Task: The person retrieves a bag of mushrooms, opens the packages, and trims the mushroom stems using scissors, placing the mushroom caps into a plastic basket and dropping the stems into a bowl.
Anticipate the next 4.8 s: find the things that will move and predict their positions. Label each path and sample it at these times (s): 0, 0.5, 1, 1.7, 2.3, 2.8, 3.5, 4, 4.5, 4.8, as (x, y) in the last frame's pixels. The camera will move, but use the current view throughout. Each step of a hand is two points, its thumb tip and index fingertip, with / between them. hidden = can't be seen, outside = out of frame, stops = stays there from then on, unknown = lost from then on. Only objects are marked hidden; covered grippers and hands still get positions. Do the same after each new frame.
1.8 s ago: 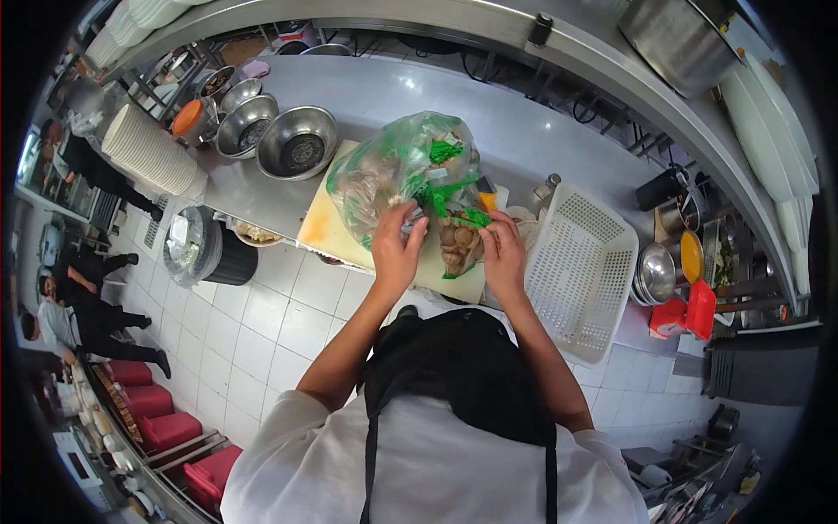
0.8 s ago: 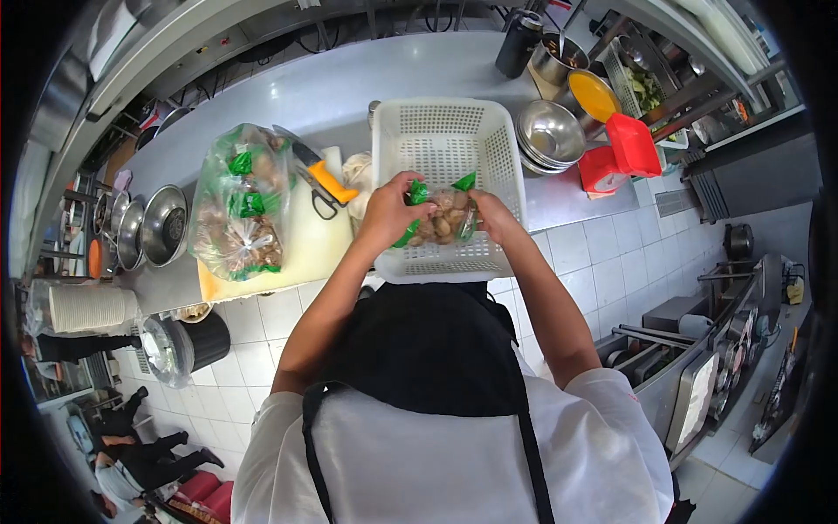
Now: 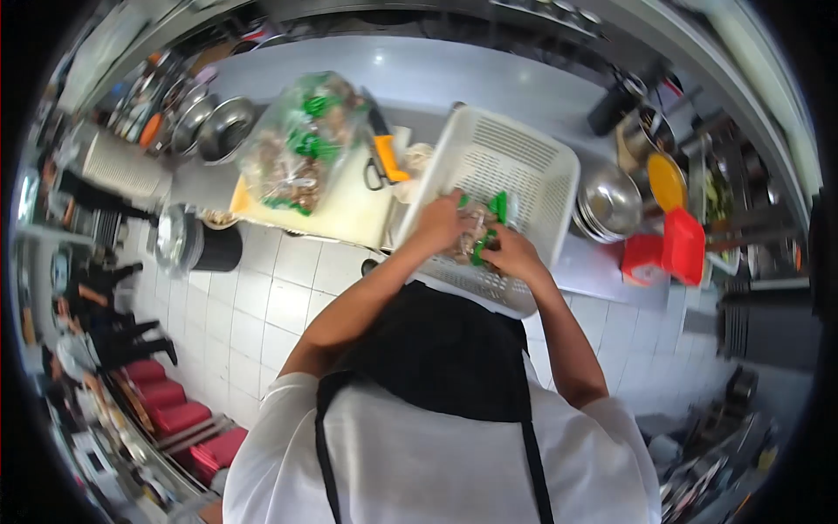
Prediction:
small green and clear mushroom package: (477, 228) (462, 207) (362, 202) (335, 186) stops
black-handled scissors: (373, 166) (373, 166) hidden hidden hidden hidden hidden hidden (391, 132) (418, 188)
brown mushroom: hidden hidden hidden hidden hidden hidden hidden hidden (322, 248) (333, 214)
left hand: (473, 225)/(459, 193) (451, 182)/(441, 167) (333, 186)/(334, 179) (340, 163)/(326, 147) (385, 212)/(375, 192) (349, 203)/(338, 190) (320, 212)/(302, 199) (325, 245)/(321, 236) (314, 250)/(315, 240) (323, 219)/(323, 204)
right hand: (481, 254)/(490, 228) (486, 208)/(491, 192) (379, 189)/(375, 184) (375, 146)/(373, 140) (391, 149)/(400, 144) (377, 145)/(391, 153) (382, 165)/(383, 154) (372, 166)/(369, 156) (402, 135)/(400, 116) (423, 193)/(410, 174)

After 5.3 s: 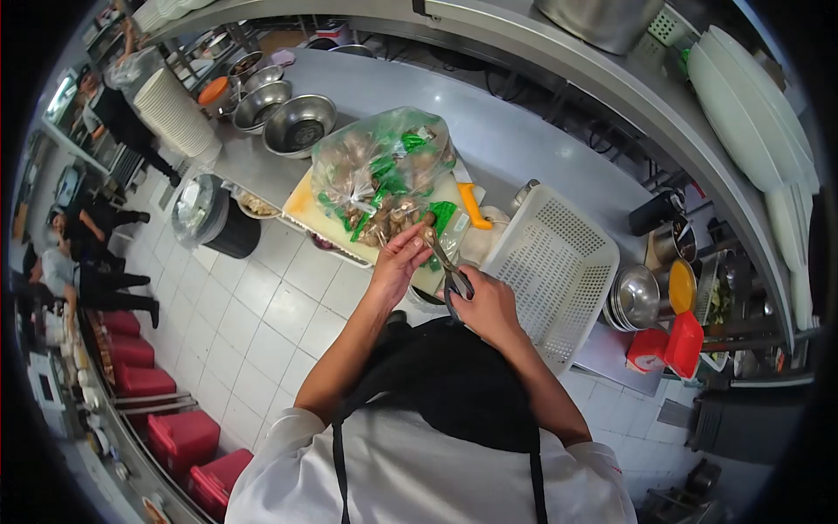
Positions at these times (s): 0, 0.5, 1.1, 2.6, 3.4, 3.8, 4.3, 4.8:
black-handled scissors: (450, 270) (428, 265) (421, 264) (543, 326) (445, 270) (438, 264) (434, 267) (462, 263)
brown mushroom: (524, 342) (524, 342) (524, 342) (545, 281) (428, 244) (416, 232) (420, 231) (412, 222)
brown mushroom: (426, 234) (423, 236) (424, 235) hidden (546, 268) stops
left hand: (418, 240)/(422, 223) (414, 229)/(420, 222) (417, 227)/(423, 222) (537, 275)/(549, 271) (425, 242)/(430, 241) (411, 227)/(420, 226) (415, 232)/(420, 227) (412, 226)/(412, 221)
right hand: (444, 294)/(462, 272) (419, 275)/(434, 272) (407, 264)/(421, 274) (528, 339)/(546, 331) (446, 289)/(456, 275) (426, 261)/(430, 275) (421, 261)/(427, 276) (460, 253)/(448, 264)

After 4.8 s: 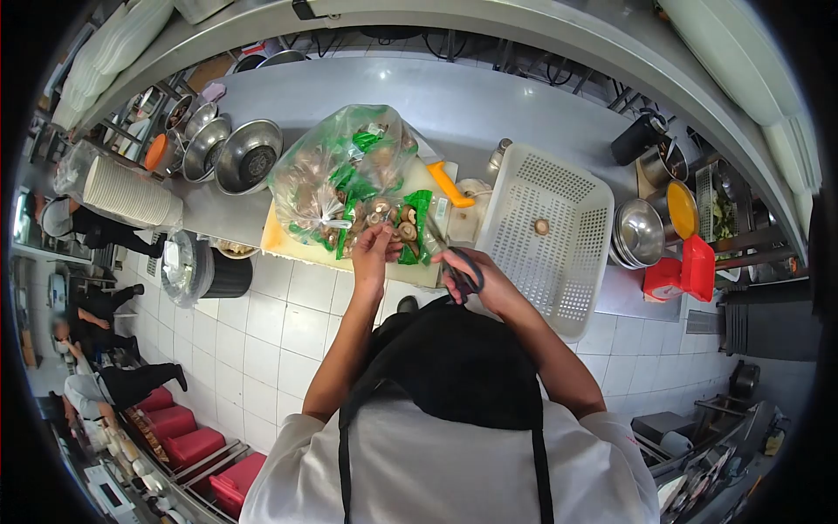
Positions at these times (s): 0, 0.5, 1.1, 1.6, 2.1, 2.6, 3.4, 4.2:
black-handled scissors: (453, 259) (558, 284) (537, 292) (513, 279) (478, 272) (447, 253) (430, 259) (417, 270)
brown mushroom: (389, 233) (544, 195) stops
left hand: (392, 230)/(390, 223) (460, 223)/(461, 213) (462, 226)/(463, 223) (411, 231)/(407, 218) (414, 233)/(404, 217) (402, 225)/(386, 212) (396, 234)/(401, 227) (385, 229)/(389, 223)
right hand: (448, 252)/(439, 264) (547, 282)/(547, 275) (524, 302)/(535, 288) (503, 298)/(517, 279) (476, 294)/(484, 269) (442, 272)/(452, 250) (441, 281)/(445, 251) (405, 279)/(422, 276)

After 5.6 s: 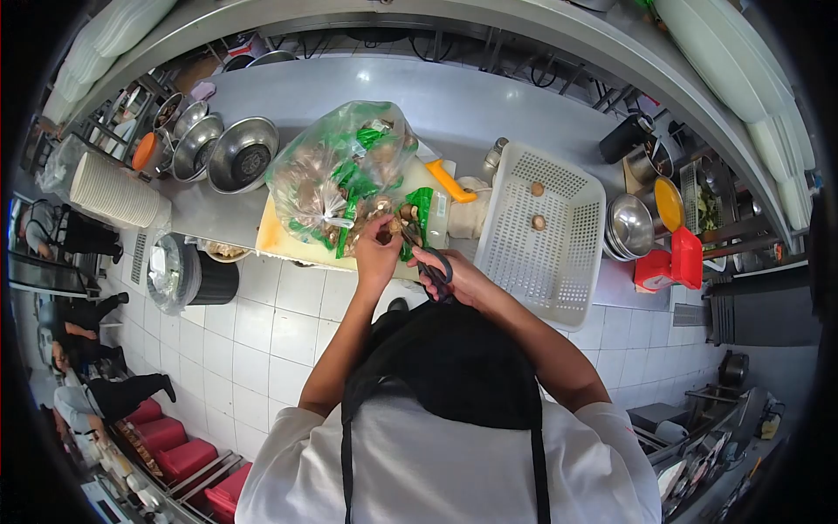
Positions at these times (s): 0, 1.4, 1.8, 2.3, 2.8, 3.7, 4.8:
black-handled scissors: (427, 259) (546, 266) (556, 274) (515, 280) (455, 253) (446, 250) (546, 250)
brown mushroom: (390, 229) (495, 235) (598, 230) stops
brown mushroom: hidden hidden hidden (408, 205) (413, 225) (392, 232) (498, 219)
left hand: (395, 235)/(390, 216) (481, 238)/(475, 215) (415, 224)/(417, 210) (406, 207)/(397, 200) (401, 227)/(402, 207) (387, 225)/(388, 216) (486, 213)/(480, 199)
right hand: (417, 247)/(411, 267) (540, 264)/(527, 258) (547, 276)/(542, 265) (507, 295)/(512, 279) (458, 278)/(465, 253) (436, 240)/(432, 260) (547, 251)/(526, 249)

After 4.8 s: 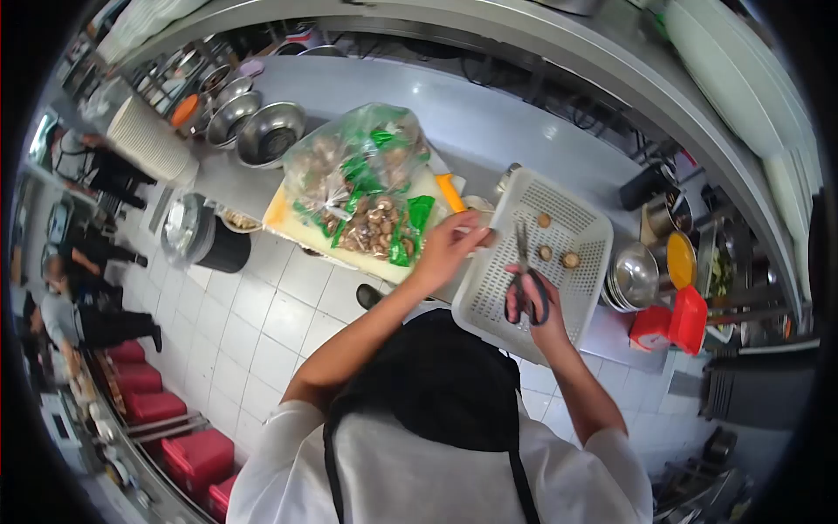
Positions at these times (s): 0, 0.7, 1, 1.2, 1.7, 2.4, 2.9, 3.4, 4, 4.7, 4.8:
black-handled scissors: (525, 275) (482, 290) (440, 269) (430, 267) (419, 268) (433, 261) (517, 290) (502, 297) (504, 305) (485, 298) (484, 297)
brown mushroom: (486, 237) (505, 288) (512, 311) (517, 325) stops
brown mushroom: hidden (395, 228) (398, 224) (402, 230) (399, 238) (392, 237) (524, 260) (526, 311) stops
left hand: (474, 228)/(472, 214) (408, 231)/(399, 226) (387, 216)/(397, 215) (390, 225)/(400, 224) (389, 236)/(397, 240) (384, 229)/(389, 221) (455, 226)/(454, 216) (406, 253)/(406, 235) (386, 261)/(388, 230) (381, 255)/(385, 247) (392, 250)/(390, 243)
right hand: (525, 276)/(507, 271) (475, 306)/(484, 283) (439, 295)/(451, 269) (429, 290)/(441, 265) (423, 288)/(431, 268) (427, 244)/(417, 260) (502, 296)/(504, 278) (487, 310)/(500, 292) (491, 318)/(505, 298) (475, 316)/(489, 294) (474, 316)/(487, 294)

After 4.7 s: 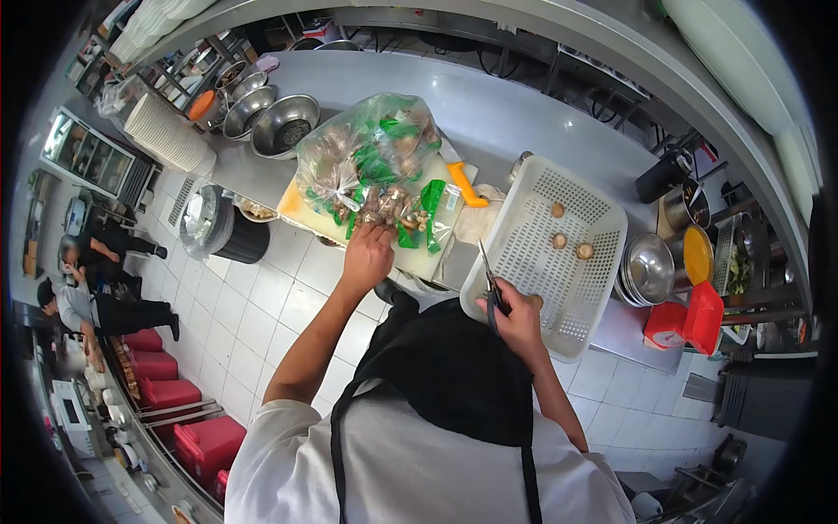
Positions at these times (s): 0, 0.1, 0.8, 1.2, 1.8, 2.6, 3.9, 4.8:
black-handled scissors: (491, 286) (490, 284) (467, 260) (439, 248) (430, 250) (543, 265) (499, 285) (446, 256)
brown mushroom: hidden hidden (404, 213) (411, 225) (404, 221) (516, 253) (539, 238) (539, 238)
left hand: (389, 241)/(393, 233) (400, 236)/(398, 229) (411, 227)/(405, 206) (414, 236)/(410, 213) (409, 230)/(402, 212) (477, 223)/(475, 204) (412, 237)/(410, 221) (393, 207)/(409, 224)
right hand: (481, 303)/(496, 282) (479, 303)/(494, 281) (467, 280)/(478, 255) (450, 268)/(453, 242) (421, 253)/(430, 255) (535, 262)/(529, 251) (486, 300)/(503, 277) (457, 277)/(461, 247)

